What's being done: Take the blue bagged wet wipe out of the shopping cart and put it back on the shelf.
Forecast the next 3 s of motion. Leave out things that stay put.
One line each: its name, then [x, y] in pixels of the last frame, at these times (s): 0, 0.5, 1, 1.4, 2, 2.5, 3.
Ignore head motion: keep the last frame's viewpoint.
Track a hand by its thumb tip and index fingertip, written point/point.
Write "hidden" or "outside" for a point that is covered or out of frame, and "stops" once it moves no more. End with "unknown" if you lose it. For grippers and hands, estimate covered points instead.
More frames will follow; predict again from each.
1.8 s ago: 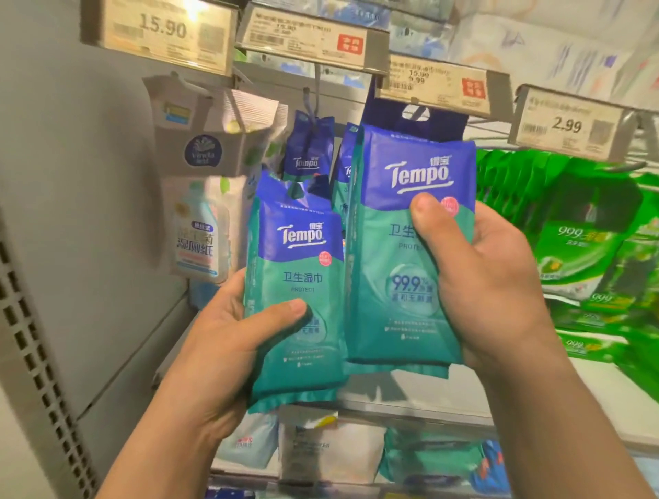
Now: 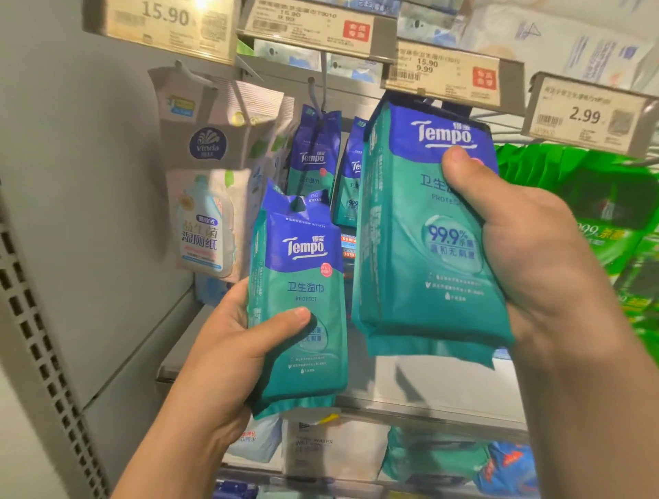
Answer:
blue and teal Tempo wet wipe pack: [432, 228] [416, 253] [443, 236] [417, 225] [404, 223] [381, 193] [368, 176]
blue and teal Tempo wet wipe pack: [299, 300] [290, 300] [302, 301] [292, 302] [292, 303] [295, 293] [303, 283]
left hand: [308, 322]/[299, 274] [310, 330]/[294, 276] [310, 324]/[304, 281] [314, 328]/[296, 278] [301, 324]/[293, 281] [315, 321]/[294, 273] [314, 307]/[299, 267]
right hand: [439, 155]/[413, 199] [408, 202]/[396, 227] [472, 149]/[427, 177] [423, 169]/[407, 181] [397, 222]/[398, 225] [375, 221]/[367, 236] [363, 189]/[374, 212]

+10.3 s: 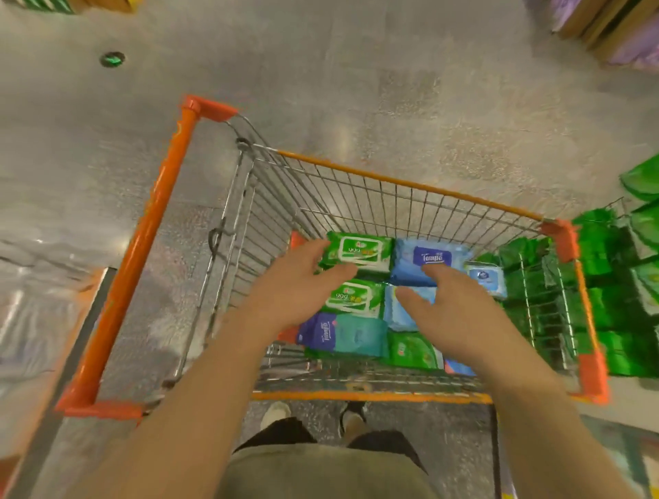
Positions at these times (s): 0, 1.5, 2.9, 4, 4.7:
blue and teal Tempo wet wipe pack: [344, 335] [334, 334] [383, 242] hidden hidden
left hand: [358, 263]/[351, 245] [334, 329]/[348, 323] [379, 231]/[409, 230] unknown
right hand: [398, 284]/[423, 257] [337, 338]/[343, 322] [387, 244]/[401, 233] unknown

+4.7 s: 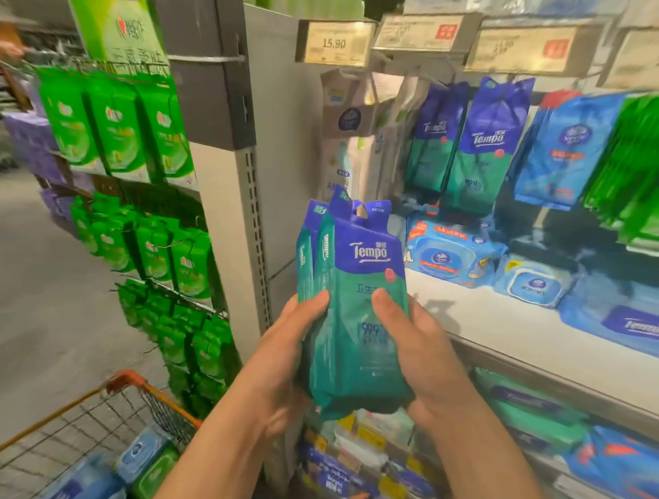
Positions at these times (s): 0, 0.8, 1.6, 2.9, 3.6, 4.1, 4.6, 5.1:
blue and teal Tempo wet wipe pack: [360, 303] [303, 181] [358, 132] [401, 131] [407, 128] [407, 128] [407, 128] hidden
blue and teal Tempo wet wipe pack: [308, 265] [304, 217] [319, 189] [327, 181] [327, 183] [354, 183] [391, 184] [404, 156]
left hand: [335, 295]/[345, 291] [312, 229]/[317, 207] [319, 206]/[320, 184] [339, 205]/[334, 185] [325, 199]/[330, 180] [342, 191]/[358, 178] [374, 192]/[389, 178] [386, 181]/[401, 160]
right hand: [370, 296]/[354, 285] [362, 206]/[370, 204] [402, 155]/[415, 154] [413, 162]/[414, 173] [410, 199]/[412, 200] [420, 212]/[403, 220] [386, 215]/[390, 202] [393, 167]/[406, 173]

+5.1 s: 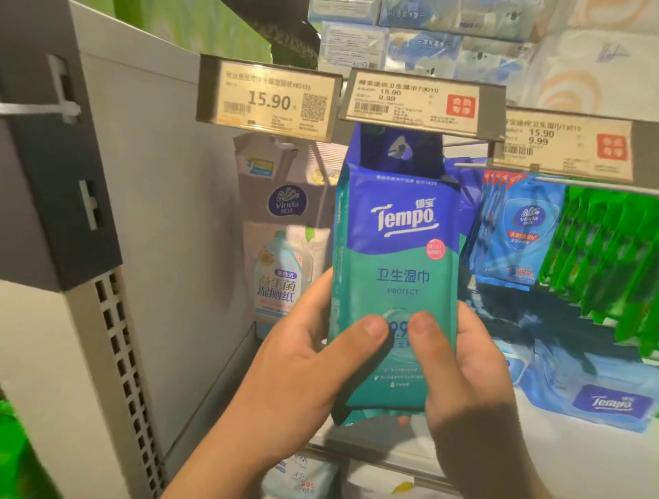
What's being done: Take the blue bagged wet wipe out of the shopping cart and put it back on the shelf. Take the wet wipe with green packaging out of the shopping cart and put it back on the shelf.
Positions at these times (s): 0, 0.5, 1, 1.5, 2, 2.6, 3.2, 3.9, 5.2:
blue and teal Tempo wet wipe pack: [396, 273] [391, 260] [388, 240] [382, 220] [372, 222] [372, 222] [372, 222] [372, 222] hidden
left hand: [387, 327]/[397, 282] [380, 313]/[385, 280] [372, 296]/[384, 301] [376, 251]/[376, 279] [380, 294]/[364, 307] [420, 459]/[376, 373] outside unknown
right hand: [414, 322]/[399, 294] [402, 312]/[392, 296] [386, 304]/[385, 306] [384, 256]/[383, 279] [383, 313]/[381, 316] [453, 420]/[456, 410] outside outside unknown

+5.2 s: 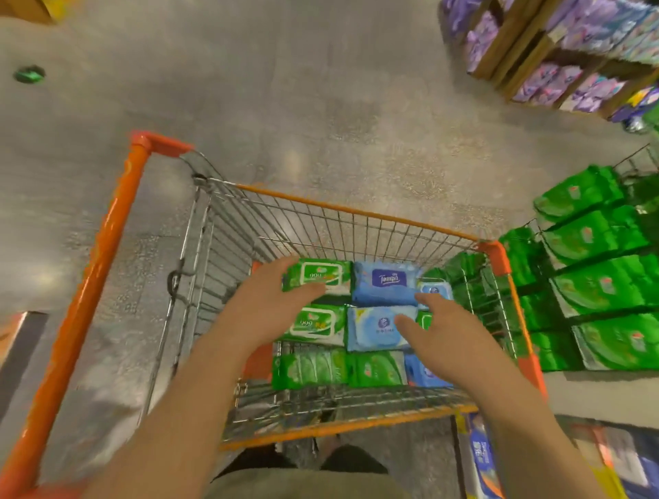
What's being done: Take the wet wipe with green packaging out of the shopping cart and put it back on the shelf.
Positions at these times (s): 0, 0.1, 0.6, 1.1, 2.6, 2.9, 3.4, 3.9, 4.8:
green wet wipe pack with white-rimmed lid: [314, 324] [314, 324] [314, 324] [307, 324] [310, 322] [312, 313] [345, 273] [403, 249] outside
left hand: [327, 282]/[302, 251] [317, 280]/[299, 259] [294, 326]/[299, 340] [283, 319]/[305, 320] [271, 311]/[303, 307] [284, 296]/[308, 293] [328, 254]/[351, 252] [383, 220]/[419, 216] outside
right hand: [396, 314]/[414, 287] [389, 295]/[402, 272] [335, 309]/[338, 296] [308, 325]/[314, 305] [309, 328]/[311, 314] [301, 312]/[312, 310] [340, 266]/[349, 272] [531, 299]/[465, 282] unknown

